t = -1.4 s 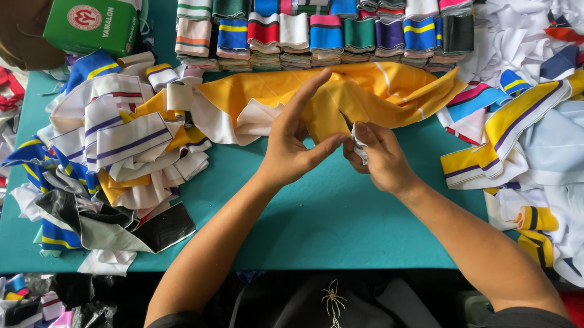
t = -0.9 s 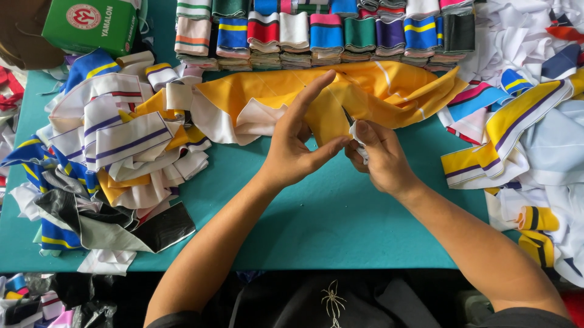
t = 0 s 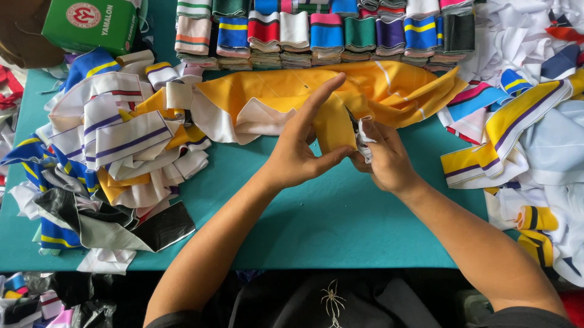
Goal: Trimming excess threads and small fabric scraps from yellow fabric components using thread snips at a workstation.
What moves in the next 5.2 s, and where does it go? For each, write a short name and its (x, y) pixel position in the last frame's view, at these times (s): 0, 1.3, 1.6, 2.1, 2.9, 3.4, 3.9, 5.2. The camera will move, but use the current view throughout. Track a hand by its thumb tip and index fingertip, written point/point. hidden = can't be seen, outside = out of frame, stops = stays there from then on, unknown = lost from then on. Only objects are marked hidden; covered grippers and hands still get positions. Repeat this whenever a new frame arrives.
thread snips wrapped in white cloth: (361, 137) (370, 101) (387, 96) (464, 69) (363, 101) (384, 84) (356, 160) (352, 155)
left hand: (353, 148)/(337, 72) (275, 81)/(273, 53) (255, 75)/(223, 42) (332, 125)/(342, 89) (344, 123)/(343, 136) (343, 123)/(338, 131) (336, 129)/(342, 122) (344, 158)/(338, 152)
right hand: (363, 119)/(366, 154) (374, 109)/(376, 89) (396, 106)/(401, 106) (443, 83)/(451, 52) (364, 112)/(369, 85) (384, 103)/(381, 93) (360, 153)/(352, 158) (351, 158)/(347, 165)

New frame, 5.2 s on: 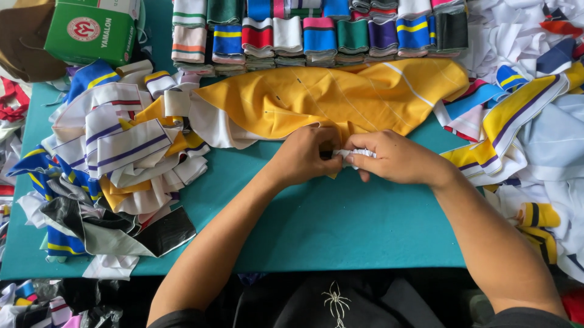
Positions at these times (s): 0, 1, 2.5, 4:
thread snips wrapped in white cloth: (350, 156) (349, 138) (351, 132) (336, 122)
left hand: (343, 158)/(336, 152) (343, 130)/(348, 125) (328, 118)/(337, 117) (322, 108)/(321, 115)
right hand: (349, 159)/(346, 166) (346, 134)/(346, 137) (354, 132)/(343, 125) (373, 98)/(367, 99)

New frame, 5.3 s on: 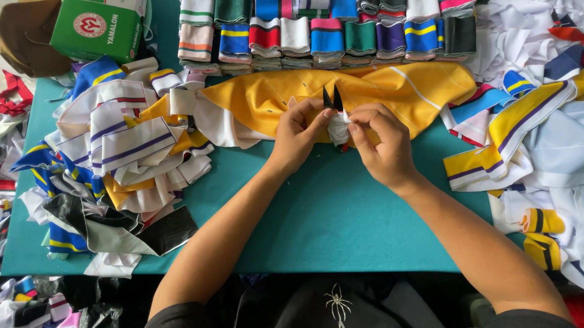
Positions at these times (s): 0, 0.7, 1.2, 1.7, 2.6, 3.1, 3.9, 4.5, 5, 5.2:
thread snips wrapped in white cloth: (337, 121) (344, 130) (344, 131) (355, 125) (352, 132) (353, 140) (349, 110) stops
left hand: (331, 109)/(334, 107) (337, 114)/(337, 101) (342, 119)/(342, 110) (334, 114)/(338, 108) (304, 93)/(300, 66) (329, 113)/(332, 77) (318, 83)/(320, 56) (333, 96)/(320, 49) (331, 90)/(322, 45) (335, 94)/(321, 46)
right hand: (355, 121)/(351, 118) (340, 133)/(343, 123) (353, 119)/(350, 119) (341, 146)/(337, 129) (353, 119)/(341, 139) (353, 120)/(345, 153) (352, 95)/(336, 114) (348, 98)/(346, 121) (354, 97)/(344, 119) (352, 99)/(348, 121)

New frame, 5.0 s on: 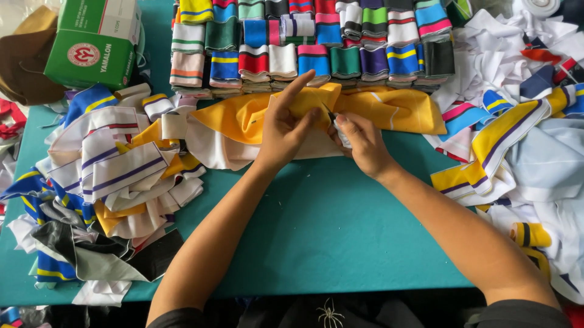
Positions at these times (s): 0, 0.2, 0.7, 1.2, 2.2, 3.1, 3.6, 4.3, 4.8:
thread snips wrapped in white cloth: (339, 130) (339, 130) (341, 130) (342, 130) (344, 131) (347, 132) (347, 132) (348, 126) (374, 105)
left hand: (318, 110)/(307, 69) (321, 114)/(306, 69) (322, 115)/(305, 70) (322, 114)/(303, 64) (330, 120)/(316, 72) (334, 127)/(320, 70) (332, 134)/(318, 66) (327, 131)/(312, 62) (321, 107)/(330, 107)
right hand: (341, 115)/(333, 136) (340, 116)/(337, 138) (338, 116)/(338, 139) (341, 115)/(342, 138) (341, 116)/(341, 137) (344, 112)/(350, 137) (343, 110)/(346, 138) (345, 110)/(340, 134) (356, 111)/(355, 104)

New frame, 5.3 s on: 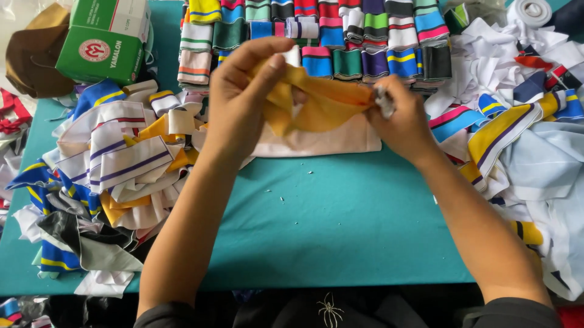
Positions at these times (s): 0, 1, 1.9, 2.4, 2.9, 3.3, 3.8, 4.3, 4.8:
yellow and white fabric garment: (310, 105) (335, 120) (335, 114) stops
thread snips wrapped in white cloth: (383, 102) (368, 121) (344, 141) (346, 142) stops
left hand: (280, 62)/(291, 44) (322, 120)/(311, 81) (328, 130)/(306, 79) (336, 139)/(305, 76) (328, 126)/(298, 74) (328, 128)/(297, 73) (332, 133)/(300, 74) (337, 139)/(306, 75) (336, 141)/(310, 80)
right hand: (366, 105)/(372, 100) (369, 98)/(359, 119) (345, 122)/(343, 154) (346, 121)/(349, 152) (347, 124)/(339, 150) (346, 126)/(341, 149) (348, 123)/(340, 148) (350, 124)/(341, 150) (349, 121)/(348, 152)

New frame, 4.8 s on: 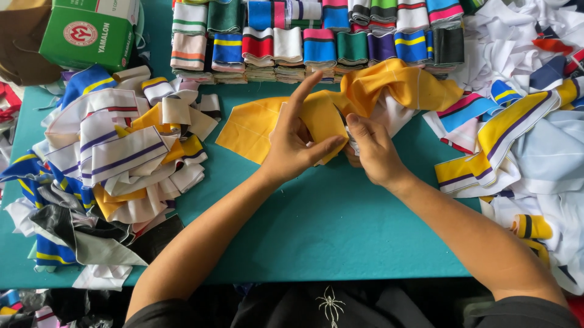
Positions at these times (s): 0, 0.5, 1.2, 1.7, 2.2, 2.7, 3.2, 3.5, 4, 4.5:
yellow and white fabric garment: (334, 106) (334, 106) (333, 109) (334, 110) (363, 39) (364, 121) (349, 117) (345, 109) (353, 107) (355, 106)
thread snips wrapped in white cloth: (350, 134) (352, 134) (354, 135) (384, 102) (541, 11) (415, 92) (369, 110) (355, 125) (338, 130) (341, 130)
left hand: (337, 134)/(309, 68) (332, 130)/(311, 75) (324, 123)/(314, 81) (289, 92)/(298, 67) (266, 28)/outside (323, 120)/(329, 100) (283, 91)/(287, 67) (312, 104)/(301, 66) (316, 110)/(297, 62) (319, 117)/(301, 68)
right hand: (351, 112)/(349, 144) (352, 113)/(354, 146) (352, 115)/(348, 146) (372, 109)/(383, 79) outside (403, 94)/(395, 90) (369, 115)/(368, 104) (346, 101)/(343, 109) (340, 108)/(330, 141) (342, 109)/(333, 139)

